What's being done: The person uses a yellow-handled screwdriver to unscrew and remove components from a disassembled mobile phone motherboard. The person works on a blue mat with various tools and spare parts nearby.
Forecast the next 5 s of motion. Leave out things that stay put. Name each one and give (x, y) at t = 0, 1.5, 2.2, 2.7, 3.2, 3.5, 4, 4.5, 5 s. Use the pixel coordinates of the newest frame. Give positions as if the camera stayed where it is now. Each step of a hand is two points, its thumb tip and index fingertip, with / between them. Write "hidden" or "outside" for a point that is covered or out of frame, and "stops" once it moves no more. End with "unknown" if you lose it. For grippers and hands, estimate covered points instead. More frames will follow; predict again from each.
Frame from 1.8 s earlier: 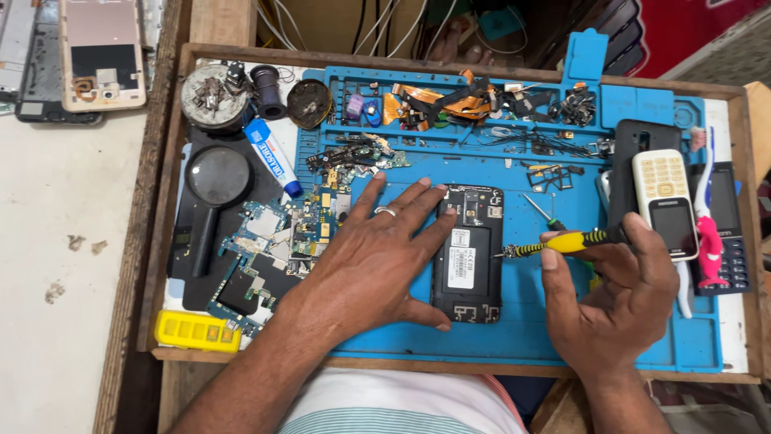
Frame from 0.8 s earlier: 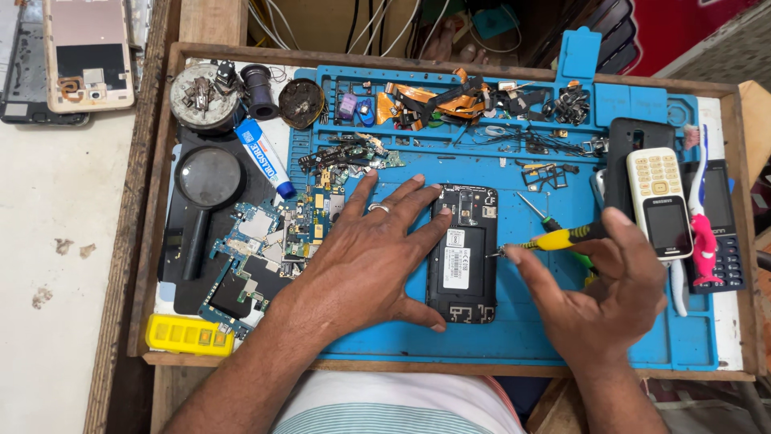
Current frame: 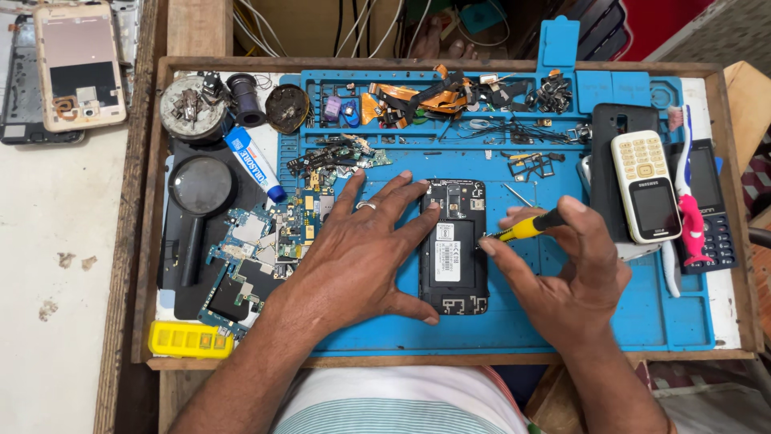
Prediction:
yellow and black screwdriver: (524, 229) (527, 222) (516, 226) (568, 274) (569, 223) (562, 218) (542, 222) (534, 229) (533, 232)
green and black screwdriver: (534, 210) (534, 210) (534, 210) (534, 210) (553, 201) (569, 191) stops
right hand: (492, 244)/(564, 202) (505, 237)/(570, 178) (494, 243)/(546, 182) (541, 290)/(621, 224) (551, 246)/(603, 164) (542, 239)/(640, 178) (521, 237)/(602, 190) (509, 240)/(588, 213) (498, 246)/(581, 206)

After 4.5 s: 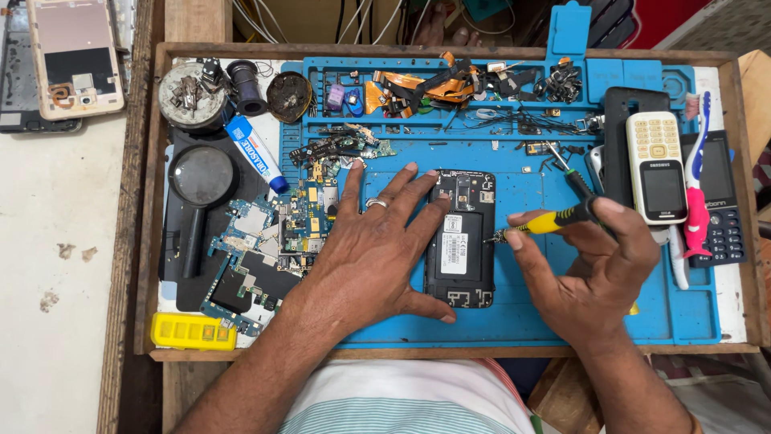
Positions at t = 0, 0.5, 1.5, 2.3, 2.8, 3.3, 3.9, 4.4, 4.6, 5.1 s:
yellow and black screwdriver: (543, 224) (542, 227) (549, 220) (542, 219) (547, 226) (543, 221) (552, 225) (576, 223) (571, 222) (560, 225)
left hand: (447, 327)/(441, 197) (445, 328)/(438, 201) (449, 331)/(441, 203) (445, 330)/(438, 202) (442, 337)/(435, 202) (440, 337)/(435, 204) (449, 337)/(444, 202) (483, 285)/(471, 259) (478, 278)/(475, 267) (481, 297)/(448, 266)
right hand: (517, 235)/(601, 208) (505, 241)/(593, 200) (515, 236)/(609, 194) (513, 242)/(596, 183) (517, 240)/(599, 192) (506, 242)/(593, 182) (518, 238)/(603, 196) (544, 241)/(640, 178) (541, 241)/(636, 178) (530, 245)/(624, 188)

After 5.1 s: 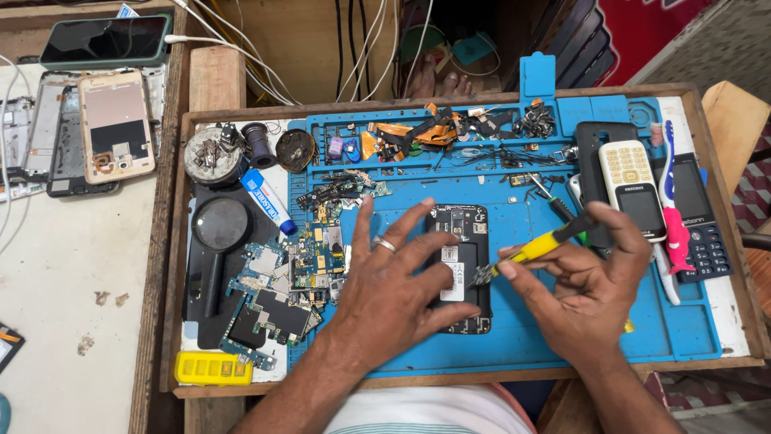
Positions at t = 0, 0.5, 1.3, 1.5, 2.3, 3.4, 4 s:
yellow and black screwdriver: (537, 247) (474, 240) (468, 246) (455, 265) (453, 254) (452, 257) (458, 251)
black disassembled smartphone: (459, 269) (447, 278) stops
left hand: (471, 318)/(439, 291) (433, 353)/(424, 246) (431, 356)/(418, 238) (431, 355)/(417, 239) (430, 358)/(418, 239) (415, 368)/(421, 240) (418, 368)/(422, 241)
right hand: (513, 268)/(588, 210) (459, 259)/(507, 194) (455, 264)/(494, 204) (437, 279)/(473, 235) (441, 280)/(464, 217) (442, 284)/(460, 233) (447, 280)/(467, 218)

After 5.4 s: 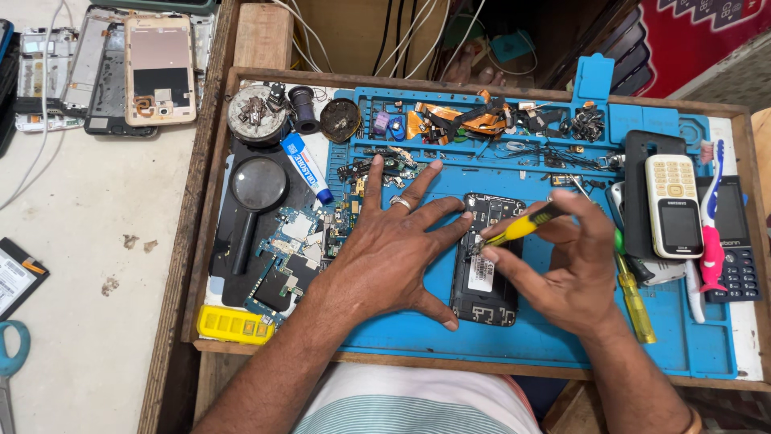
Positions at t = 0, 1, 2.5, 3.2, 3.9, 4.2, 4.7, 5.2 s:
yellow and black screwdriver: (519, 228) (506, 230) (541, 214) (625, 292) (609, 283) (603, 285) stops
black disassembled smartphone: (488, 259) (486, 260) (492, 257) (496, 249) (500, 235) stops
left hand: (447, 341)/(465, 220) (448, 339)/(464, 220) (473, 267)/(464, 252) (487, 327)/(487, 291) (503, 314)/(483, 283) (498, 314)/(483, 282) (480, 320)/(486, 282) (468, 337)/(489, 279)
right hand: (492, 255)/(551, 193) (488, 260)/(529, 197) (506, 245)/(587, 175) (578, 306)/(682, 263) (566, 295)/(662, 263) (563, 292)/(658, 265) (561, 296)/(633, 262) (548, 299)/(656, 265)

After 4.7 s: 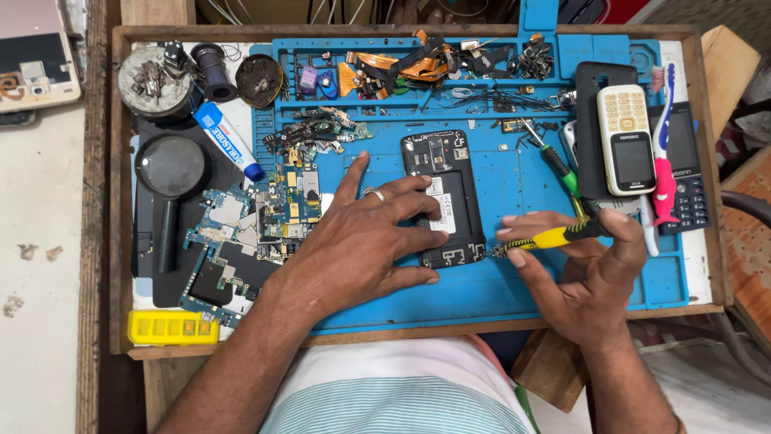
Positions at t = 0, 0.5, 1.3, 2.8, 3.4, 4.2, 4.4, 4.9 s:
yellow and black screwdriver: (551, 237) (550, 236) (548, 222) (552, 229) (546, 229) (545, 233) (547, 232) (578, 227)
left hand: (434, 287)/(438, 246) (423, 307)/(440, 243) (421, 322)/(444, 238) (439, 277)/(445, 243) stops
right hand: (514, 252)/(579, 210) (502, 257)/(604, 209) (511, 241)/(596, 186) (513, 242)/(600, 187) (510, 248)/(593, 195) (515, 259)/(582, 201) (513, 248)/(598, 199) (538, 250)/(639, 194)

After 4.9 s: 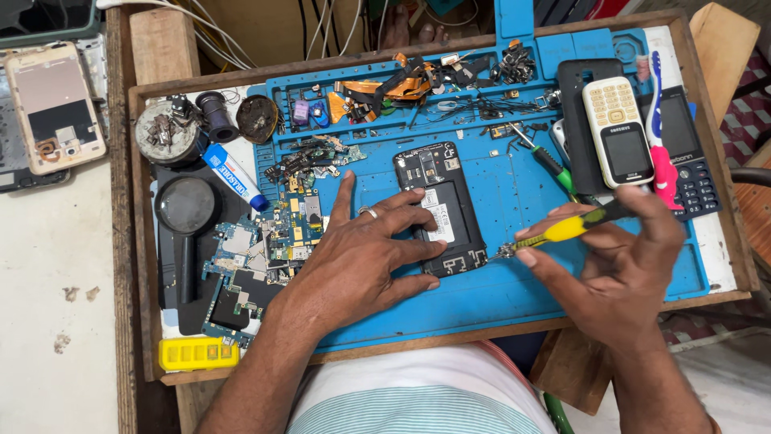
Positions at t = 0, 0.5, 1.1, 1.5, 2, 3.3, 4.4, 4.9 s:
yellow and black screwdriver: (563, 229) (549, 219) (538, 235) (518, 243) (488, 262) (500, 238) (474, 262) (483, 257)
left hand: (431, 290)/(436, 256) (457, 288)/(451, 278) (451, 294)/(433, 274) (411, 300)/(419, 255) (411, 299)/(417, 254) (416, 294)/(420, 255) (415, 293)/(417, 251) (420, 291)/(422, 249)
right hand: (530, 255)/(614, 193) (511, 250)/(608, 177) (498, 260)/(595, 194) (485, 263)/(559, 205) (466, 272)/(517, 236) (470, 264)/(530, 194) (461, 276)/(491, 240) (466, 269)/(503, 231)

